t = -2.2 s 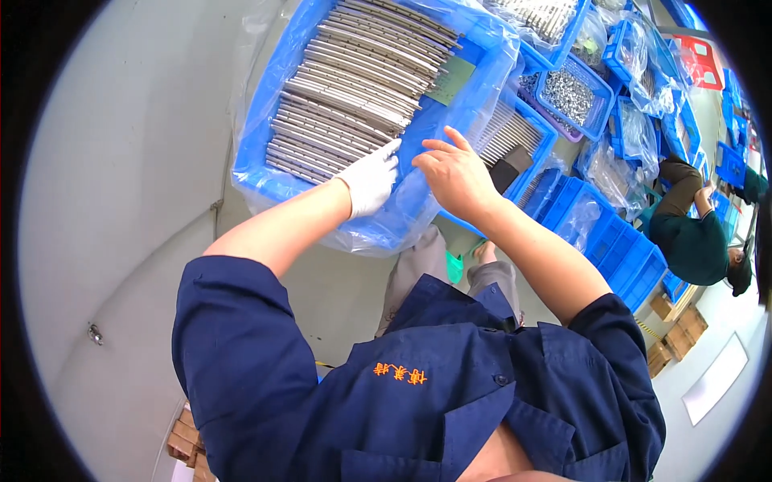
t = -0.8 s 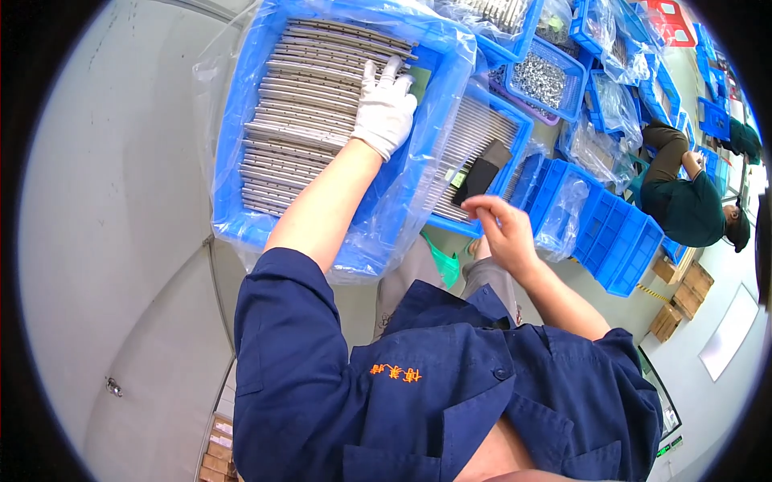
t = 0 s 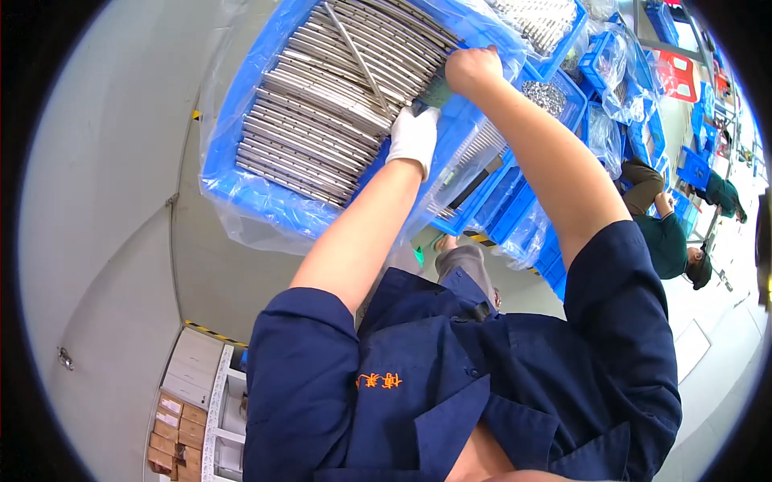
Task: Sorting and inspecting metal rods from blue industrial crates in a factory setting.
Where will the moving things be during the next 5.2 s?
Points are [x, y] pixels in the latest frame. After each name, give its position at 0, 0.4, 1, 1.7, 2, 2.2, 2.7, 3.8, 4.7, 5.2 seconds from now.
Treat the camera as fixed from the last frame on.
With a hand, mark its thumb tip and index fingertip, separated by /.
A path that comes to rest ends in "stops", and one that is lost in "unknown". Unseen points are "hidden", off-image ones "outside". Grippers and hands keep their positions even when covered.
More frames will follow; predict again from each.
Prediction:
green paper tag: [437, 92] [445, 90] [438, 82] [436, 85] [439, 85] [437, 84] [435, 86] [441, 89] [471, 106] [468, 126]
single metal rod: [356, 57] [356, 57] [369, 43] [378, 47] [390, 44] stops
left hand: [436, 107]/[428, 109] [443, 111]/[430, 108] [388, 84]/[414, 83] [387, 84]/[405, 81] [402, 86]/[411, 88] [408, 90]/[413, 89] [407, 93]/[412, 90] [420, 99]/[425, 101] [405, 108]/[427, 103] [455, 148]/[449, 134]
right hand: [458, 74]/[457, 71] [461, 71]/[458, 69] [454, 68]/[453, 66] [451, 77]/[447, 72] [453, 77]/[448, 71] [452, 76]/[447, 70] [451, 77]/[445, 70] [461, 72]/[460, 69] [505, 114]/[506, 114] [502, 140]/[494, 140]

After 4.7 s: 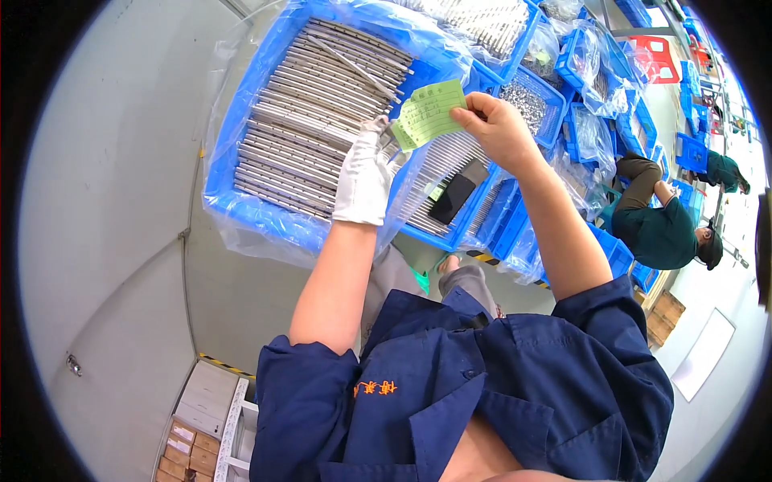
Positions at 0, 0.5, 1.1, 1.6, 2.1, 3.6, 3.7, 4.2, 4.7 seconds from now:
green paper tag: [429, 114] [429, 134] [422, 135] [414, 130] [429, 103] [419, 92] [419, 90] [420, 81] [416, 100]
left hand: [366, 123]/[389, 118] [411, 150]/[407, 139] [400, 149]/[396, 139] [382, 145]/[385, 140] [335, 171]/[341, 167] [392, 181]/[392, 170] [396, 176]/[392, 161] [432, 102]/[416, 89] [423, 125]/[409, 127]
right hand: [454, 112]/[459, 114] [454, 135]/[451, 139] [445, 136]/[438, 140] [437, 124]/[431, 133] [453, 96]/[454, 99] [429, 81]/[429, 81] [427, 80]/[430, 80] [437, 86]/[425, 85] [436, 87]/[436, 88]

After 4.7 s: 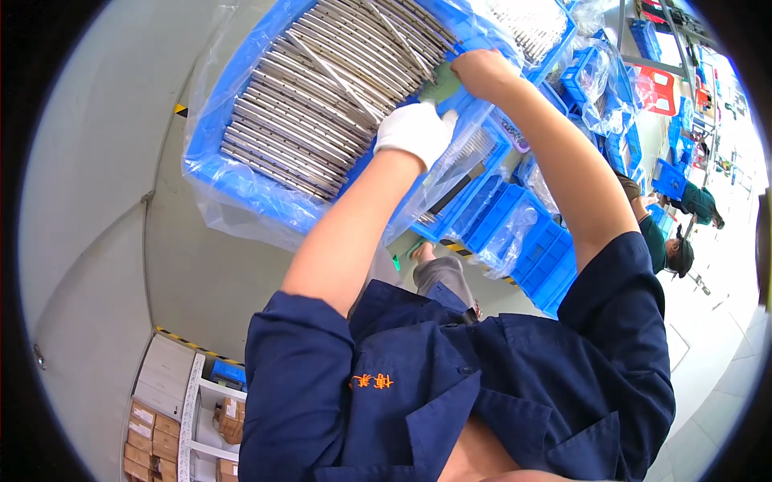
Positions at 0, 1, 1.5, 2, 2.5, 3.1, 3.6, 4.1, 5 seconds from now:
bundle of metal rods: hidden hidden hidden hidden hidden [479, 165] [480, 165] [475, 165] [493, 258]
left hand: [453, 114]/[433, 111] [491, 240]/[495, 227] [459, 261]/[457, 256] [450, 226]/[450, 220] [472, 196]/[476, 188] [476, 165]/[482, 161] [476, 165]/[477, 162] [473, 174]/[477, 170] [496, 259]/[497, 255]
right hand: [467, 76]/[464, 76] [494, 256]/[487, 252] [495, 227]/[491, 218] [501, 222]/[500, 215] [520, 252]/[522, 245] [517, 216]/[519, 210] [517, 213]/[518, 208] [516, 223]/[517, 218] [505, 256]/[503, 251]

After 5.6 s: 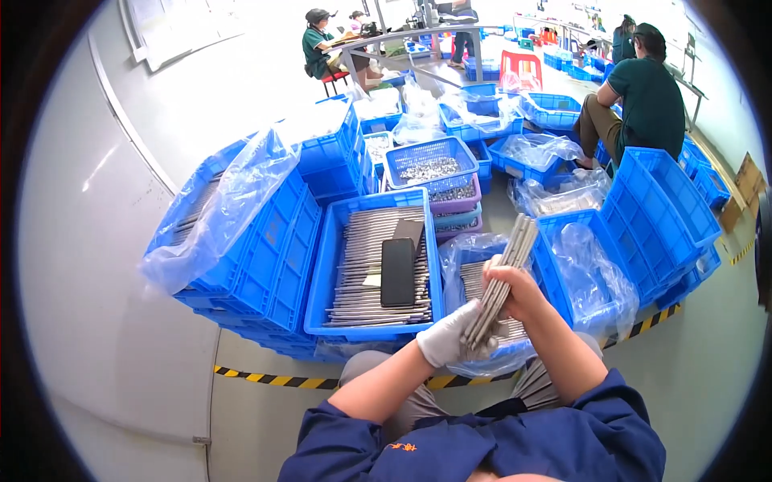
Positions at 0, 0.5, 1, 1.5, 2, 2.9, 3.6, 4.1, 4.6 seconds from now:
bundle of metal rods: [501, 283] [459, 262] [471, 264] [470, 263] [468, 263] [458, 266] [463, 269] [456, 266] [455, 270]
left hand: [481, 304]/[500, 310] [467, 295]/[471, 289] [471, 297]/[475, 296] [473, 298]/[479, 298] [468, 302]/[472, 295] [468, 292]/[475, 288] [468, 303]/[467, 303] [468, 293]/[468, 292] [468, 296]/[471, 291]
right hand: [492, 268]/[491, 271] [500, 272]/[487, 264] [527, 237]/[519, 230] [533, 233]/[532, 219] [531, 239]/[522, 230] [476, 306]/[470, 316] [532, 237]/[522, 236] [472, 289]/[468, 288] [468, 307]/[464, 318]

